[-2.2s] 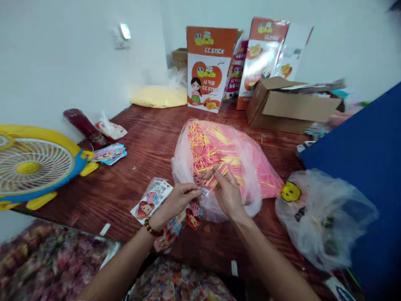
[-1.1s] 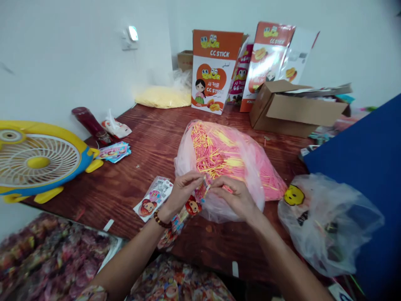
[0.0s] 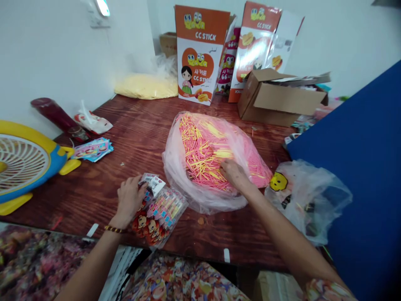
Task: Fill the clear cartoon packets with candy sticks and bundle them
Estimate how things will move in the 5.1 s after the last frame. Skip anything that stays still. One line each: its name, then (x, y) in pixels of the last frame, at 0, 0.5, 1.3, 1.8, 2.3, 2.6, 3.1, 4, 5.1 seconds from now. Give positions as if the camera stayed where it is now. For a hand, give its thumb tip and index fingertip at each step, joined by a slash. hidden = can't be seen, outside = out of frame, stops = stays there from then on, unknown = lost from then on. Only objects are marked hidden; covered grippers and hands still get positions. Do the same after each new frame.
clear cartoon packet: (147, 189) (145, 191) (141, 194) (141, 193) (137, 191) (135, 193) (135, 188) (189, 197) (187, 174)
bunch of candy sticks: hidden hidden hidden hidden (220, 155) (219, 159) (221, 167) (213, 168) (223, 152)
right hand: (222, 168)/(221, 170) (228, 156)/(225, 157) (230, 155)/(229, 154) (222, 153)/(221, 153) (219, 155)/(218, 159) (215, 163)/(219, 168) (216, 173)/(215, 171) (208, 172)/(210, 174) (216, 156)/(215, 158)

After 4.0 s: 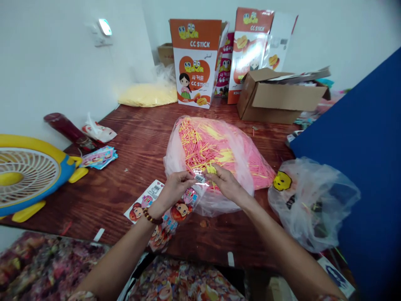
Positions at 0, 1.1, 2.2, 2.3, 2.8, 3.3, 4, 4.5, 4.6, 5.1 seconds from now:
clear cartoon packet: (187, 200) (184, 177) (189, 197) (188, 196) (194, 193) (187, 191) (163, 220) (169, 223) hidden hidden
clear cartoon packet: hidden hidden hidden hidden hidden hidden (194, 174) (197, 166) (198, 163) (187, 190)
bunch of candy sticks: (211, 170) (219, 154) (219, 161) (217, 163) (203, 180) hidden hidden hidden hidden hidden
left hand: (198, 181)/(194, 186) (195, 161)/(193, 167) (201, 180)/(200, 186) (202, 180)/(201, 185) (205, 176)/(203, 180) (192, 175)/(195, 175) (165, 201)/(167, 200) (189, 182)/(198, 171) (193, 180)/(202, 168) (194, 181)/(194, 183)
right hand: (206, 174)/(209, 176) (212, 158)/(212, 161) (219, 153)/(216, 156) (216, 158)/(212, 160) (208, 169)/(202, 156) (203, 179)/(204, 182) (212, 176)/(211, 177) (207, 171)/(205, 167) (208, 170)/(208, 164) (218, 172)/(215, 173)

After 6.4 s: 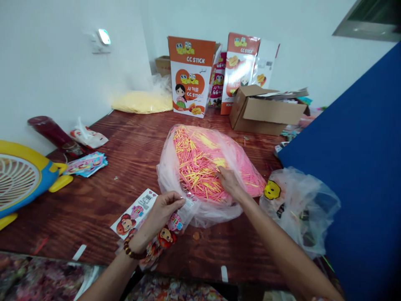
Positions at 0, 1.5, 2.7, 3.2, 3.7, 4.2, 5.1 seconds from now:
clear cartoon packet: (173, 226) (177, 220) (183, 216) (188, 212) (189, 208) (192, 202) (180, 191)
bunch of candy sticks: (219, 169) (215, 181) (205, 183) (214, 180) (201, 185) (198, 192) hidden
left hand: (185, 200)/(182, 205) (189, 198)/(186, 200) (192, 196)/(190, 207) (193, 195)/(194, 204) (196, 191)/(198, 195) (197, 189)/(199, 190) (180, 181)/(185, 180)
right hand: (217, 174)/(216, 176) (211, 178)/(209, 178) (203, 184)/(203, 185) (211, 173)/(207, 174) (204, 181)/(200, 169) (203, 178)/(195, 175) (192, 184)/(192, 189)

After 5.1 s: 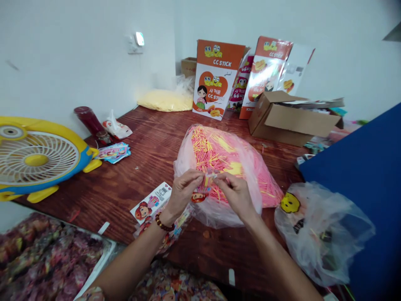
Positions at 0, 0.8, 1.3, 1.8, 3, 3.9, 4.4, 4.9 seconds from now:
clear cartoon packet: (202, 189) (194, 205) (173, 205) (161, 223) (161, 223) (161, 223) hidden hidden
clear cartoon packet: (151, 202) (151, 202) (151, 202) (151, 202) (148, 186) (166, 190) (187, 220) (191, 224)
pile of filled cartoon packets: (170, 231) (170, 231) (170, 231) (161, 227) (163, 223) stops
left hand: (201, 179)/(205, 179) (202, 197)/(200, 199) (170, 191)/(172, 187) (149, 201)/(150, 198) (155, 179)/(151, 176) (173, 183)/(174, 185) (202, 205)/(195, 214) (205, 208)/(204, 216)
right hand: (212, 184)/(211, 189) (203, 190)/(211, 196) (186, 190)/(194, 199) (174, 210)/(176, 216) (192, 217)/(189, 212) (192, 198)/(193, 188) (211, 199)/(218, 209) (234, 176)/(231, 174)

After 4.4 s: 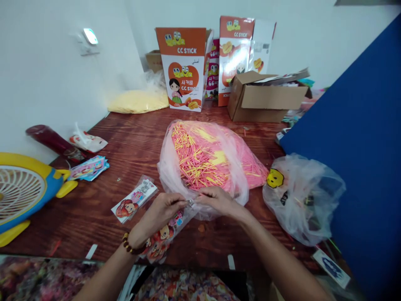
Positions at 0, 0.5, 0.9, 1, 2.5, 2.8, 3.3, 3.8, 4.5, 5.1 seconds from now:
clear cartoon packet: (174, 222) (178, 223) (178, 223) (177, 224) (182, 220) (184, 217) (185, 214) (188, 212) (194, 203) (183, 188)
bunch of candy sticks: hidden hidden hidden hidden (212, 174) (217, 165) (220, 166) (214, 167) (206, 178) hidden
left hand: (187, 202)/(182, 213) (191, 204)/(192, 212) (193, 205)/(192, 214) (191, 205)/(191, 214) (191, 197)/(191, 204) (194, 195)/(194, 202) (195, 193)/(193, 200) (198, 191)/(198, 197) (202, 183)/(203, 186) (186, 172)/(187, 171)
right hand: (196, 193)/(206, 202) (219, 165)/(217, 163) (216, 163)/(214, 163) (217, 163)/(215, 163) (210, 174)/(211, 177) (213, 169)/(214, 168) (217, 166)/(217, 164) (211, 166)/(210, 164) (213, 163)/(208, 153) (208, 178)/(209, 182)

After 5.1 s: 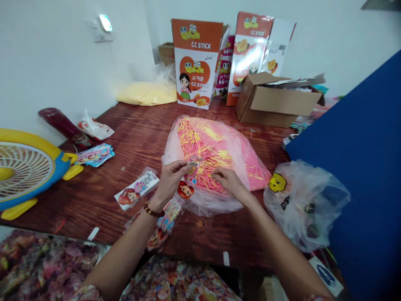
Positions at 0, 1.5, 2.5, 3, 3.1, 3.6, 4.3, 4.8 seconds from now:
clear cartoon packet: (188, 182) (198, 190) (146, 215) (150, 217) (150, 217) (150, 217) (150, 217) hidden
clear cartoon packet: (137, 188) (137, 188) (137, 188) (137, 188) (137, 188) (145, 178) (140, 182) (192, 202)
left hand: (192, 167)/(192, 166) (205, 182)/(203, 181) (151, 205)/(151, 200) (142, 180)/(138, 177) (146, 179)/(141, 176) (147, 176)/(145, 177) (157, 176)/(155, 177) (195, 185)/(191, 190)
right hand: (212, 176)/(212, 180) (209, 169)/(206, 167) (205, 178)/(206, 182) (223, 164)/(220, 166) (225, 162)/(222, 164) (221, 160)/(220, 160) (221, 159)/(220, 161) (221, 164)/(221, 166)

